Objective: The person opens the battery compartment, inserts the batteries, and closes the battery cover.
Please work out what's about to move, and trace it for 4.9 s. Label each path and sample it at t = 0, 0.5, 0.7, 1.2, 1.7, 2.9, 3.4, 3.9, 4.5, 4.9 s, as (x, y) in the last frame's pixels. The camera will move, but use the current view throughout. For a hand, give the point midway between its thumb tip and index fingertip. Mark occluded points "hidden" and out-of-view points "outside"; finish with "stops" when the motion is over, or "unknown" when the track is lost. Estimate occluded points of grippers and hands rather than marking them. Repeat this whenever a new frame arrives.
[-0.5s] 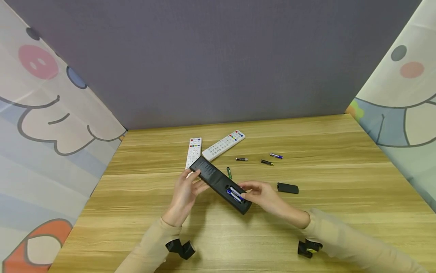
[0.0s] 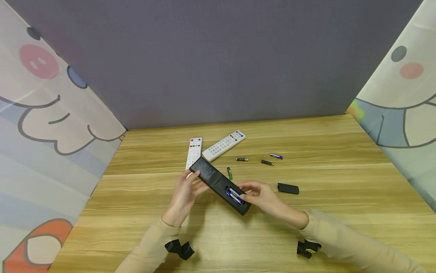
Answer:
blue and silver battery: (236, 194) (236, 195) (236, 195) (235, 194) (233, 194) (227, 196) (227, 196) (227, 196) (228, 194) (230, 192)
black battery cover: (288, 188) (288, 188) (288, 188) (288, 188) (288, 188) (285, 186) (285, 187) (284, 187) (274, 183) (267, 184)
left hand: (197, 172) (197, 172) (196, 172) (195, 172) (194, 172) (187, 174) stops
right hand: (239, 195) (239, 197) (241, 197) (251, 195) (267, 190) (280, 189) (280, 191) (281, 190) (272, 184) (265, 182)

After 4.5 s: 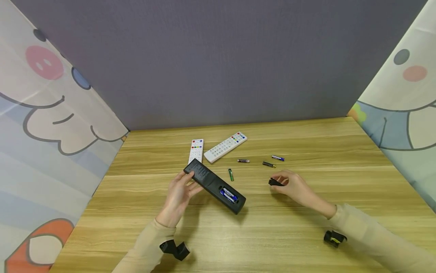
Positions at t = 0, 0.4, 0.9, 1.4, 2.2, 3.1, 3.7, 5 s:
black battery cover: (277, 184) (270, 184) (261, 185) (251, 186) (242, 183) (239, 188) (238, 191) (238, 197)
right hand: (273, 185) (267, 183) (258, 181) (248, 183) (238, 184) (232, 191) (228, 194) (230, 201)

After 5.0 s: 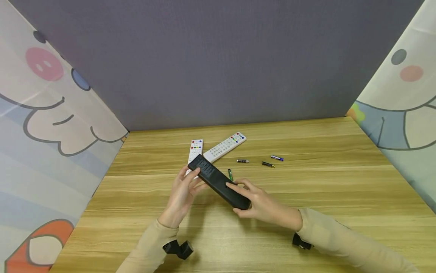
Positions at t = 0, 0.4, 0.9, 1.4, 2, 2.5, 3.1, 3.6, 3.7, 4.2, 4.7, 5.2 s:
black remote control: (218, 182) (219, 182) (218, 183) (219, 184) (218, 185) (201, 181) (174, 170) (162, 165) (161, 165) (157, 166) (155, 167) (153, 168)
black battery cover: (236, 196) (237, 198) (233, 199) (232, 202) (229, 204) hidden hidden hidden hidden hidden hidden hidden
left hand: (195, 169) (199, 168) (202, 169) (204, 170) (205, 170) (192, 167) (174, 158) (163, 156) (162, 156) (160, 159) (157, 161) (157, 163)
right hand: (230, 201) (230, 201) (229, 199) (229, 199) (230, 202) (249, 201) (271, 190) (278, 188) (279, 187) (283, 186) (286, 185) (287, 185)

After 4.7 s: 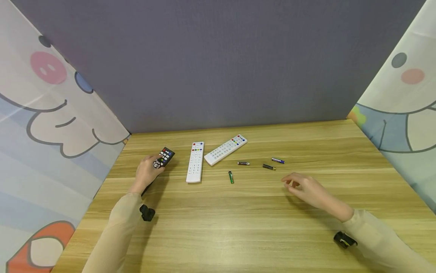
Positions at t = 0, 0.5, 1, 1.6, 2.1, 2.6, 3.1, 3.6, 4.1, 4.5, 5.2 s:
left hand: (158, 163) (158, 165) (160, 166) (161, 166) (167, 159) (180, 158) (191, 159) (197, 162) stops

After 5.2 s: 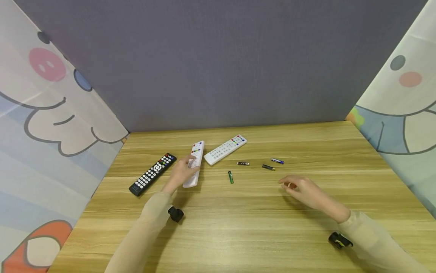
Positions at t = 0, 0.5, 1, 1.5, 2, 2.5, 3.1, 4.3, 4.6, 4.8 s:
white remote control: (194, 164) (199, 162) (205, 162) (208, 161) (213, 161) (215, 165) (216, 168) (219, 172) stops
white battery cover: hidden hidden hidden hidden (215, 183) (224, 188) (230, 190) (237, 190) stops
left hand: (195, 164) (199, 163) (202, 163) (203, 161) (206, 162) (210, 170) (212, 175) (209, 170) (201, 167) (199, 167)
right hand: (283, 188) (281, 190) (275, 192) (264, 194) (256, 198) (247, 197) (238, 193) (237, 195) (238, 198) (239, 200)

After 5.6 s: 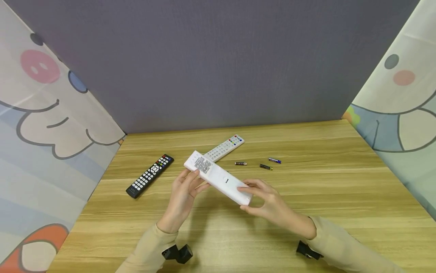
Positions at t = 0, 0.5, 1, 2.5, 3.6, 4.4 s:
right hand: (239, 202) (239, 205) (239, 202) (232, 201) (234, 195) (238, 190)

